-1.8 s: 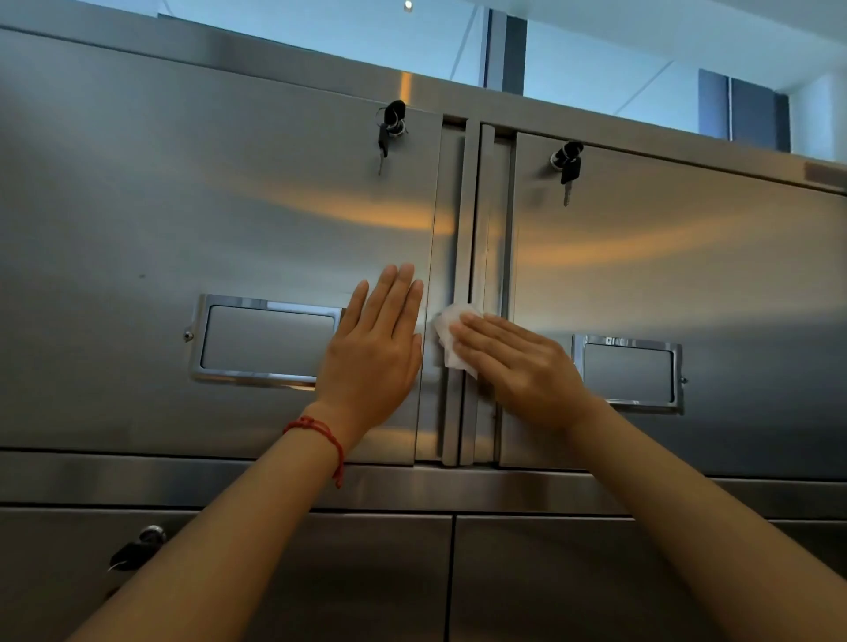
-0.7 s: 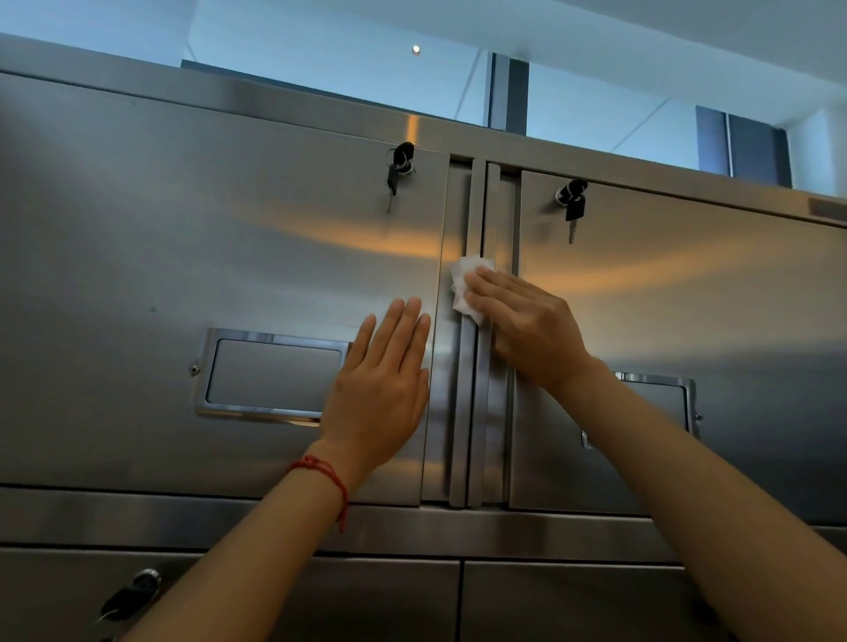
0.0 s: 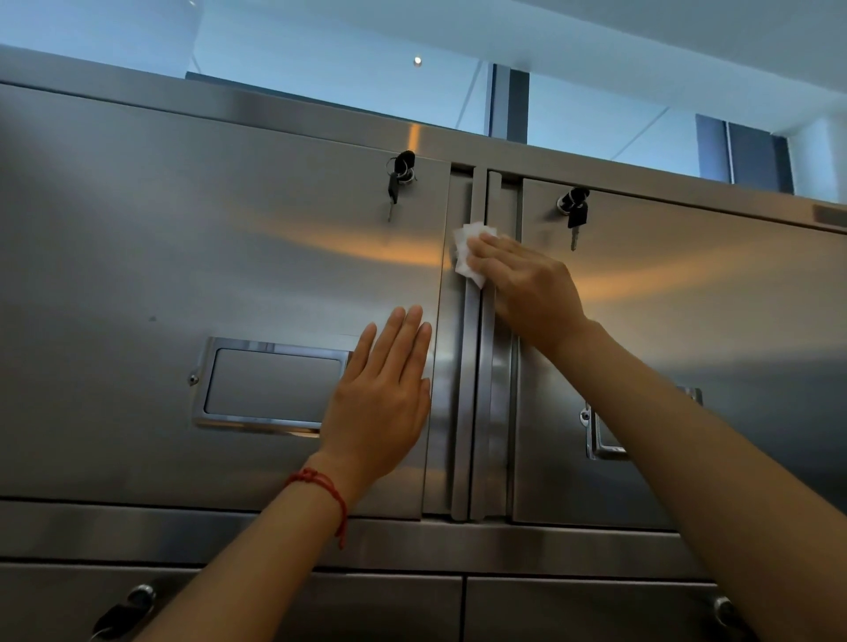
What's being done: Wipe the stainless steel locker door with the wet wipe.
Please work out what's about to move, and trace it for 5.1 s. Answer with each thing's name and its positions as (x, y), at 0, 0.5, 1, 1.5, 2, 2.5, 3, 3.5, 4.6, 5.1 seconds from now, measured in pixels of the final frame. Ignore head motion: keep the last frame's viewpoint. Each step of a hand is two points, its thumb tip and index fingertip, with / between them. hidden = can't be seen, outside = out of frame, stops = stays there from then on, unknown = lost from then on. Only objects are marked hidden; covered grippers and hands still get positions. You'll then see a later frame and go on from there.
white wet wipe: (471, 250) (472, 274) (468, 345) (467, 389) (480, 402) (504, 381) (506, 341) (495, 321) stops
left hand: (428, 373)/(421, 323) (429, 372)/(420, 324) (429, 373)/(421, 323) (429, 373)/(420, 323) (428, 374)/(420, 325) (451, 384)/(442, 340) (479, 351)/(462, 309) (469, 355)/(457, 314) stops
right hand: (489, 282)/(477, 259) (485, 308)/(476, 281) (480, 378)/(470, 351) (480, 430)/(471, 395) (488, 432)/(483, 406) (516, 412)/(508, 385) (516, 374)/(514, 346) (503, 353)/(495, 324) stops

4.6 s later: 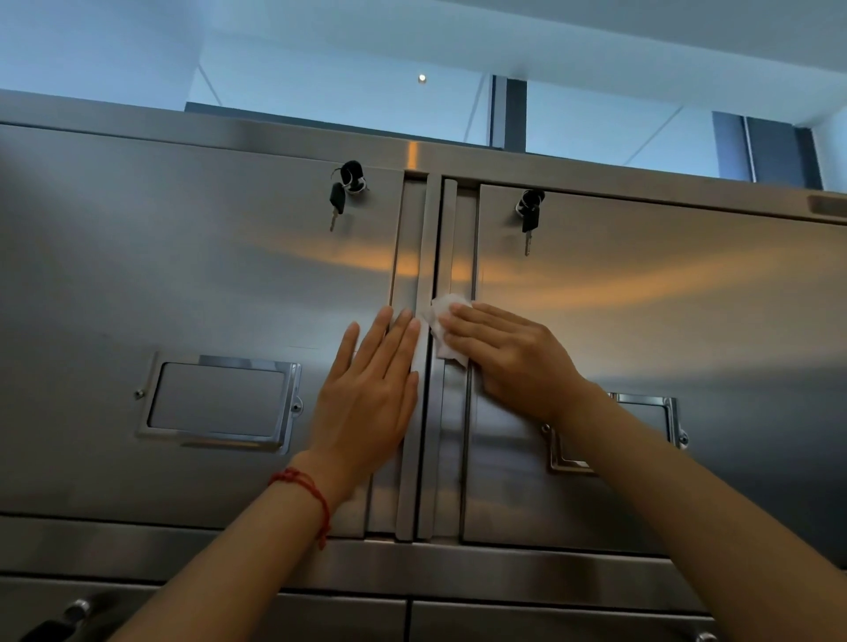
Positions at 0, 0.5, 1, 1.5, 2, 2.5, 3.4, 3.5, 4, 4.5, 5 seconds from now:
white wet wipe: (450, 326) (450, 327) (449, 331) (449, 330) (451, 306) (451, 288) (451, 281) (451, 283) (450, 289) (451, 287) (452, 271)
right hand: (461, 357)/(447, 331) (462, 358)/(447, 329) (458, 362)/(444, 334) (459, 360)/(444, 332) (459, 334)/(446, 307) (462, 316)/(447, 291) (462, 309)/(447, 284) (464, 314)/(447, 289) (464, 317)/(448, 292) (460, 316)/(446, 291) (464, 302)/(447, 274)

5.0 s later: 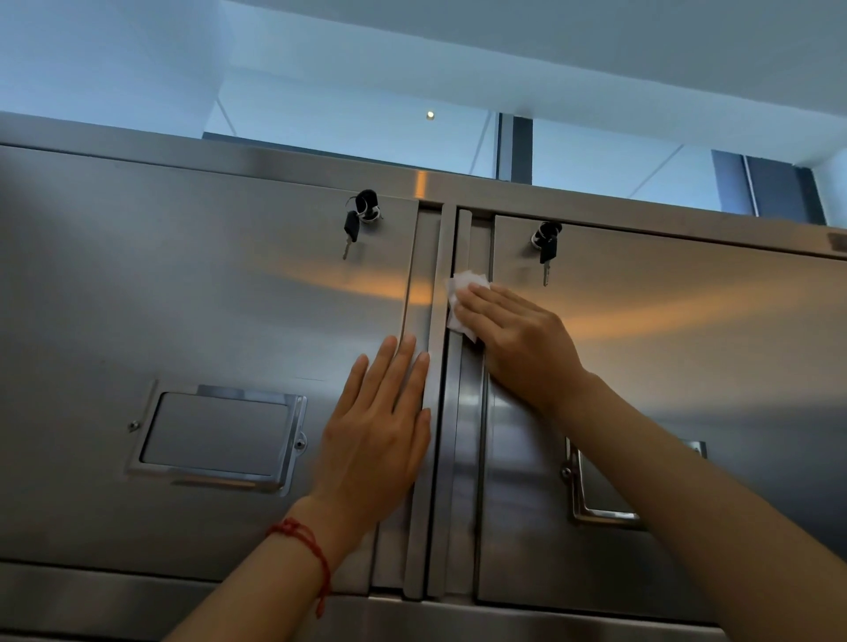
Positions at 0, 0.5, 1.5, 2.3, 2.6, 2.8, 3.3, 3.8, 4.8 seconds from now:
white wet wipe: (466, 302) (465, 289) (465, 295) (466, 281) (464, 283) (465, 289) (466, 280) (467, 272) (469, 240)
right hand: (478, 333)/(461, 305) (479, 320)/(463, 289) (478, 323)/(462, 298) (483, 313)/(464, 285) (482, 315)/(464, 287) (483, 319)/(463, 293) (486, 313)/(463, 285) (490, 312)/(464, 281) (486, 269)/(463, 242)

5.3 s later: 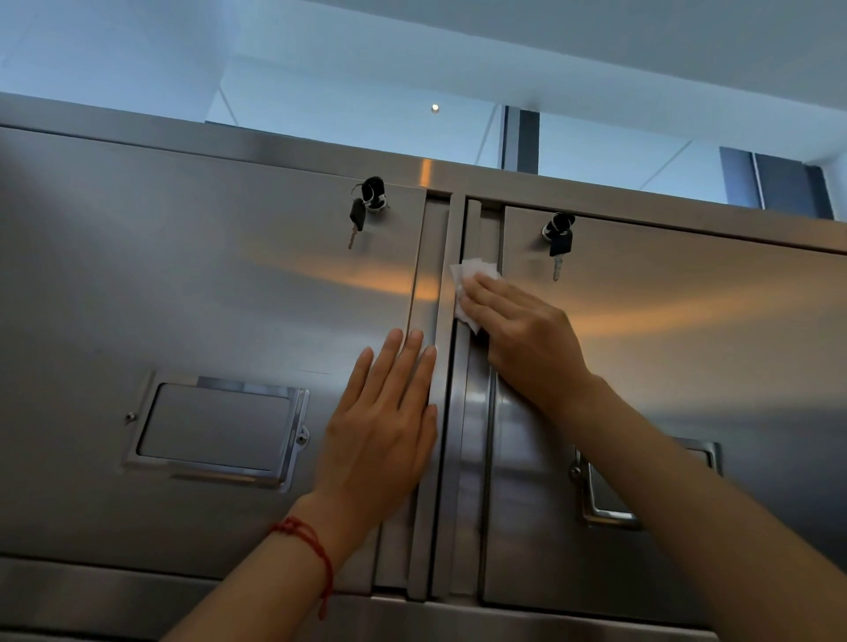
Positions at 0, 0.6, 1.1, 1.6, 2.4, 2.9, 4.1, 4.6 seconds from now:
white wet wipe: (472, 290) (468, 378) (466, 376) (464, 391) (463, 408) (465, 420) (463, 446) (458, 469)
right hand: (485, 325)/(465, 294) (470, 417)/(459, 380) (475, 414)/(462, 378) (474, 435)/(461, 398) (472, 446)/(460, 412) (471, 465)/(458, 430) (474, 484)/(456, 454) (473, 501)/(454, 474)

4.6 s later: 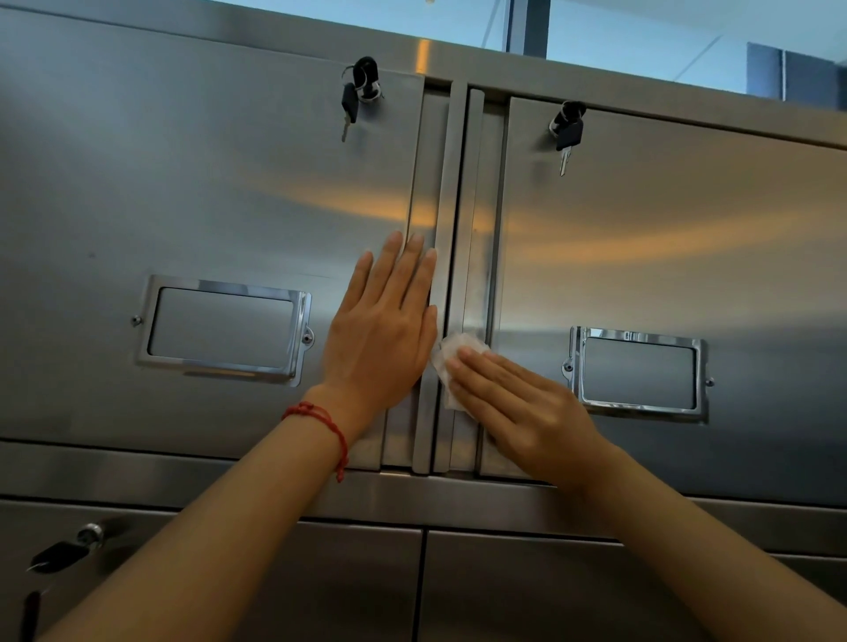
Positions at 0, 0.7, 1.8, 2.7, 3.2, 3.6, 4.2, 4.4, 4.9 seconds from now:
white wet wipe: (458, 367) (458, 376) (456, 389) (454, 416) (452, 420) (461, 347) (463, 335) (461, 370) (455, 419)
left hand: (433, 299)/(423, 247) (432, 301)/(424, 247) (432, 301)/(424, 248) (433, 301)/(422, 247) (433, 301)/(424, 247) (433, 300)/(423, 248) (433, 303)/(424, 249) (432, 304)/(422, 250) (429, 340)/(421, 285)
right hand: (472, 394)/(454, 371) (466, 408)/(451, 385) (469, 418)/(453, 395) (463, 449)/(446, 425) (463, 450)/(447, 426) (469, 381)/(458, 351) (469, 368)/(458, 338) (467, 408)/(454, 377) (467, 465)/(449, 432)

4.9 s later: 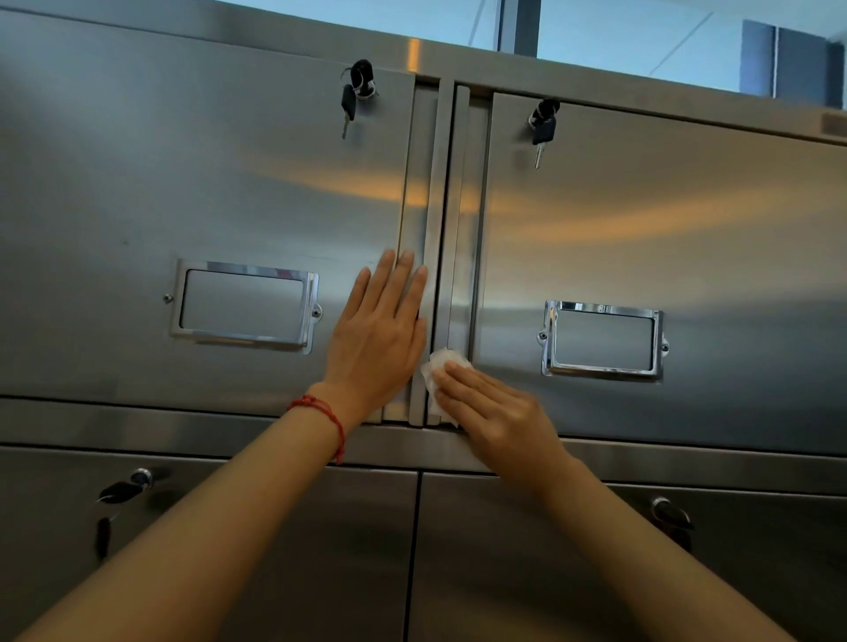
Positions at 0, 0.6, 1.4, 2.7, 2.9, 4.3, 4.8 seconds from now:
white wet wipe: (445, 380) (457, 406) (508, 532) outside outside outside outside
left hand: (422, 312)/(415, 265) (416, 416)/(411, 370) (440, 583)/(429, 512) outside outside outside outside
right hand: (455, 418)/(440, 390) (461, 453)/(452, 414) (512, 601)/(504, 545) outside outside outside outside

